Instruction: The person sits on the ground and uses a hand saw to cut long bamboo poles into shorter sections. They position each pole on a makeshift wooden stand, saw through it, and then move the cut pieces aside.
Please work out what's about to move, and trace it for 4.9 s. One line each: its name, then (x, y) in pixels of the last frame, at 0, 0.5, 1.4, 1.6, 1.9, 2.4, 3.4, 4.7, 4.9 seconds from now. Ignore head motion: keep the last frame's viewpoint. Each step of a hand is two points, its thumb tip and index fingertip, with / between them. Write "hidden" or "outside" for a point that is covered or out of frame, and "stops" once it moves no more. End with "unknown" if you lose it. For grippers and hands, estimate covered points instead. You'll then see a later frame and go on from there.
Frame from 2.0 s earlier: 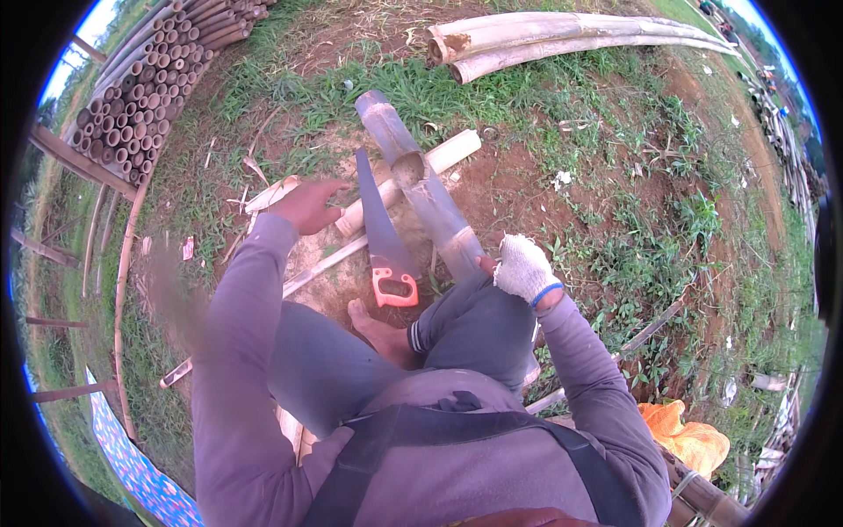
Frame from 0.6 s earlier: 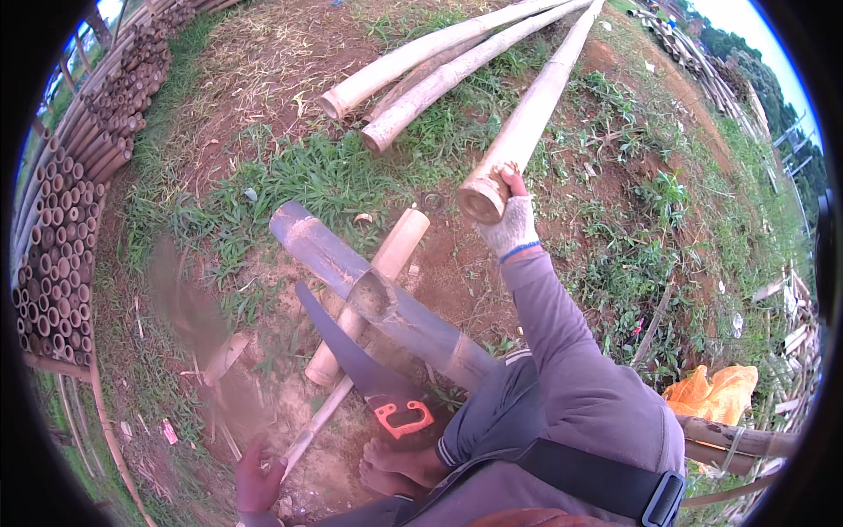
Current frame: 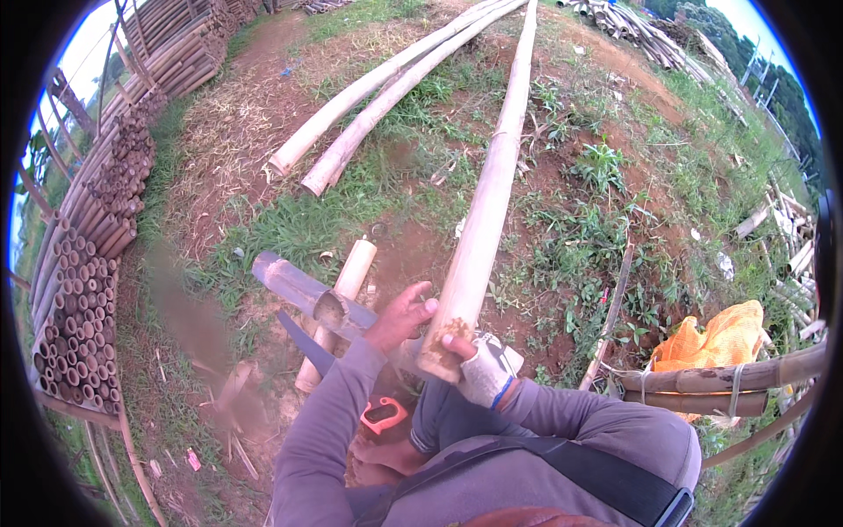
long thick weathered bamboo pole: (494, 191) (374, 293) (318, 351) (300, 381) (294, 386) stops
thin split bamboo measuring stick: (300, 445) (300, 445) (300, 445) (300, 445) (300, 445) (284, 494) (272, 514) (242, 508) (237, 505)
left hand: (434, 312)/(424, 292) (306, 479)/(305, 442) (269, 509)/(236, 496) (274, 494)/(239, 486) (319, 474)/(300, 461) (302, 481)/(294, 470) (277, 515)/(278, 514) (261, 505)/(245, 492) (260, 513)/(242, 498)
right hand: (443, 338)/(431, 330) (410, 275)/(403, 286) (340, 439)/(338, 423) (390, 417)/(388, 403) (402, 428)/(389, 408) (372, 407)/(350, 389) (346, 418)/(332, 400) (296, 431)/(277, 424) (294, 432)/(274, 425)

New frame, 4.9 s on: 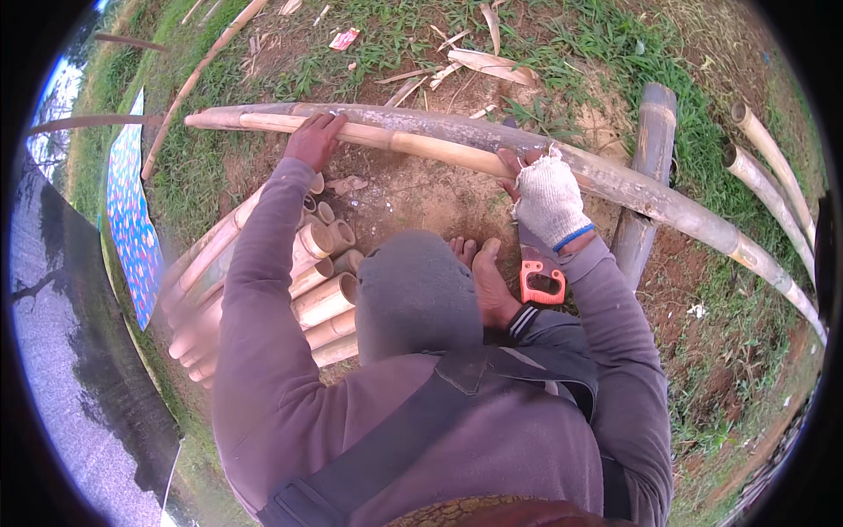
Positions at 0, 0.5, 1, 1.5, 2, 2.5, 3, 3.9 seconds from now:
hand saw with orange handle: (535, 248) (535, 248) (535, 248) (528, 230) (621, 362) (655, 276) (632, 256) (619, 274)
long thick weathered bamboo pole: (560, 158) (560, 158) (560, 158) (613, 177) stops
thin split bamboo measuring stick: (349, 130) (426, 125) (474, 131) (492, 139) (493, 143) (498, 144) (504, 146) (505, 146)
left hand: (333, 143)/(344, 116) (396, 136)/(411, 109) (531, 194)/(561, 142) (574, 202)/(605, 152) (597, 174)/(602, 154) stops
right hand: (508, 185)/(507, 154) (581, 186)/(582, 160) (577, 202)/(588, 180) (520, 293)/(534, 288) (615, 418)/(626, 395) (624, 343)/(642, 338) (609, 319)/(633, 309) (595, 336)/(619, 326)

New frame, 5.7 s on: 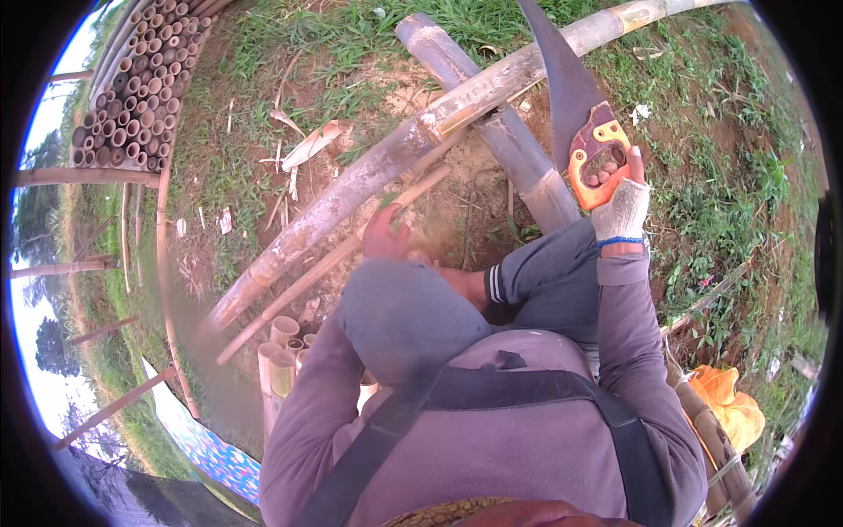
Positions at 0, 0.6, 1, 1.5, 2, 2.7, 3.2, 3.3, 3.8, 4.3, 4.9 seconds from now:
hand saw with orange handle: (574, 99) (527, 138) (484, 148) (477, 148) (480, 159) (448, 104) (450, 107) (442, 102) (450, 108) (437, 109) (444, 111)
left hand: (408, 226)/(398, 205) (390, 179)/(374, 143) stops
right hand: (636, 147)/(618, 146) (552, 209)/(571, 186) (521, 214)/(535, 182) (519, 215)/(532, 183) (523, 223)/(532, 192) (491, 151)/(495, 130) (498, 159)/(505, 137) (488, 146)/(493, 126) (486, 142)/(494, 123) (480, 145)/(494, 137) (495, 157)/(503, 154)

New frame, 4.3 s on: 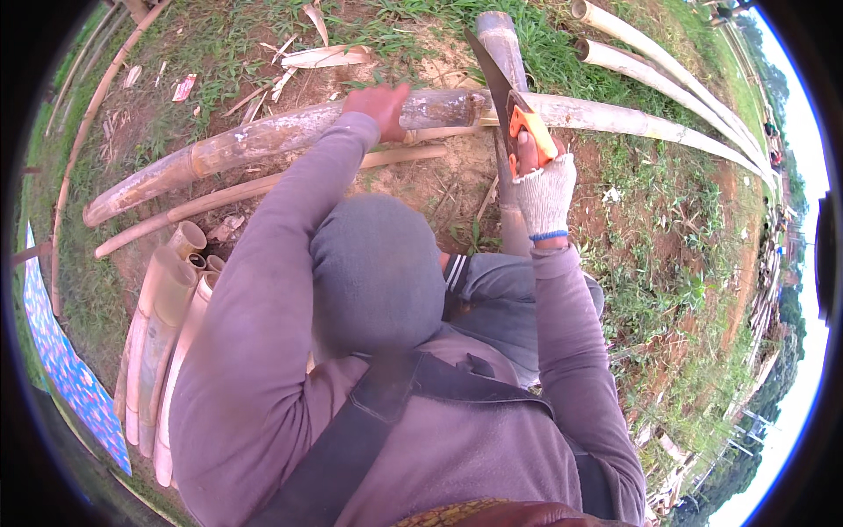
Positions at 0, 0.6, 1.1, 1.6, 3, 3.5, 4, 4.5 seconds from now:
hand saw with orange handle: (504, 100) (505, 105) (503, 94) (505, 93) (526, 210) (520, 192) (513, 158) (503, 120)
right hand: (526, 150)/(532, 151) (528, 166)/(529, 169) (524, 141)/(525, 146) (525, 145)/(526, 152) (534, 288)/(542, 278) (532, 272)/(539, 264) (537, 230)/(538, 232) (523, 177)/(525, 181)

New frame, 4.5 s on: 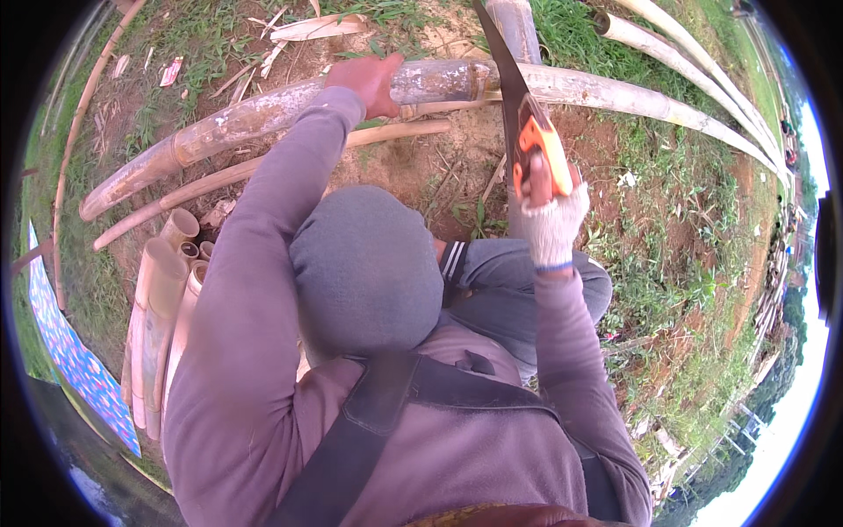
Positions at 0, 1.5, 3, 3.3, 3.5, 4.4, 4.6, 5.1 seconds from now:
hand saw with orange handle: (516, 99) (519, 112) (513, 78) (522, 170) (513, 103) (526, 187) (510, 104) (515, 148)
right hand: (536, 165)/(538, 168) (558, 169)/(566, 151) (535, 140)/(544, 145) (532, 268)/(545, 258) (534, 169)/(538, 175) (543, 265)/(549, 260) (531, 166)/(536, 166) (533, 213)/(542, 207)

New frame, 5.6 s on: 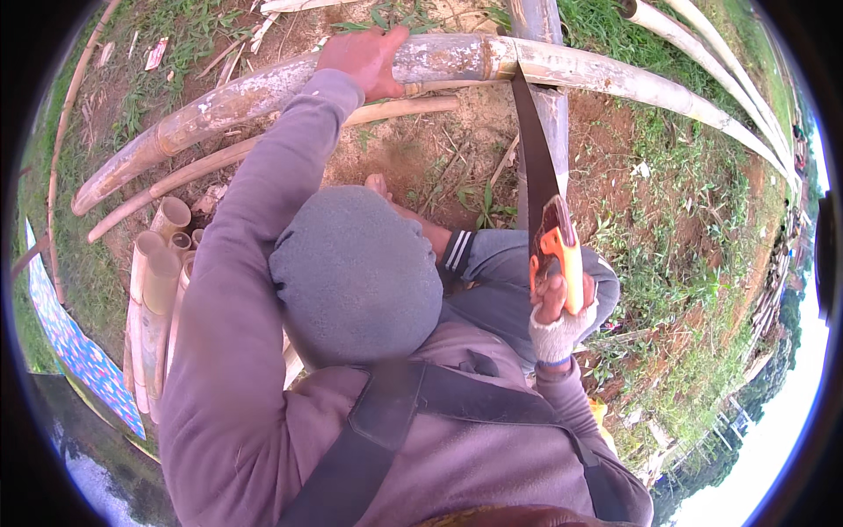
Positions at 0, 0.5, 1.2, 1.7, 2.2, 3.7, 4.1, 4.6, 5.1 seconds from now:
hand saw with orange handle: (541, 182) (548, 187) (534, 106) (537, 156) (537, 191) (532, 172) (530, 186) (529, 210) (533, 193)
left hand: (391, 86)/(396, 40) (392, 81)/(391, 40) (397, 86)/(408, 38) (391, 85)/(402, 36) (389, 87)/(396, 32) (385, 83)/(387, 29) stops
right hand: (548, 256)/(556, 248) (558, 289)/(573, 275) (562, 175)/(568, 170) (550, 240)/(558, 231) (539, 267)/(546, 259) (519, 238)/(537, 222) (520, 254)/(535, 240) (517, 274)/(528, 268) (526, 268)/(534, 264)

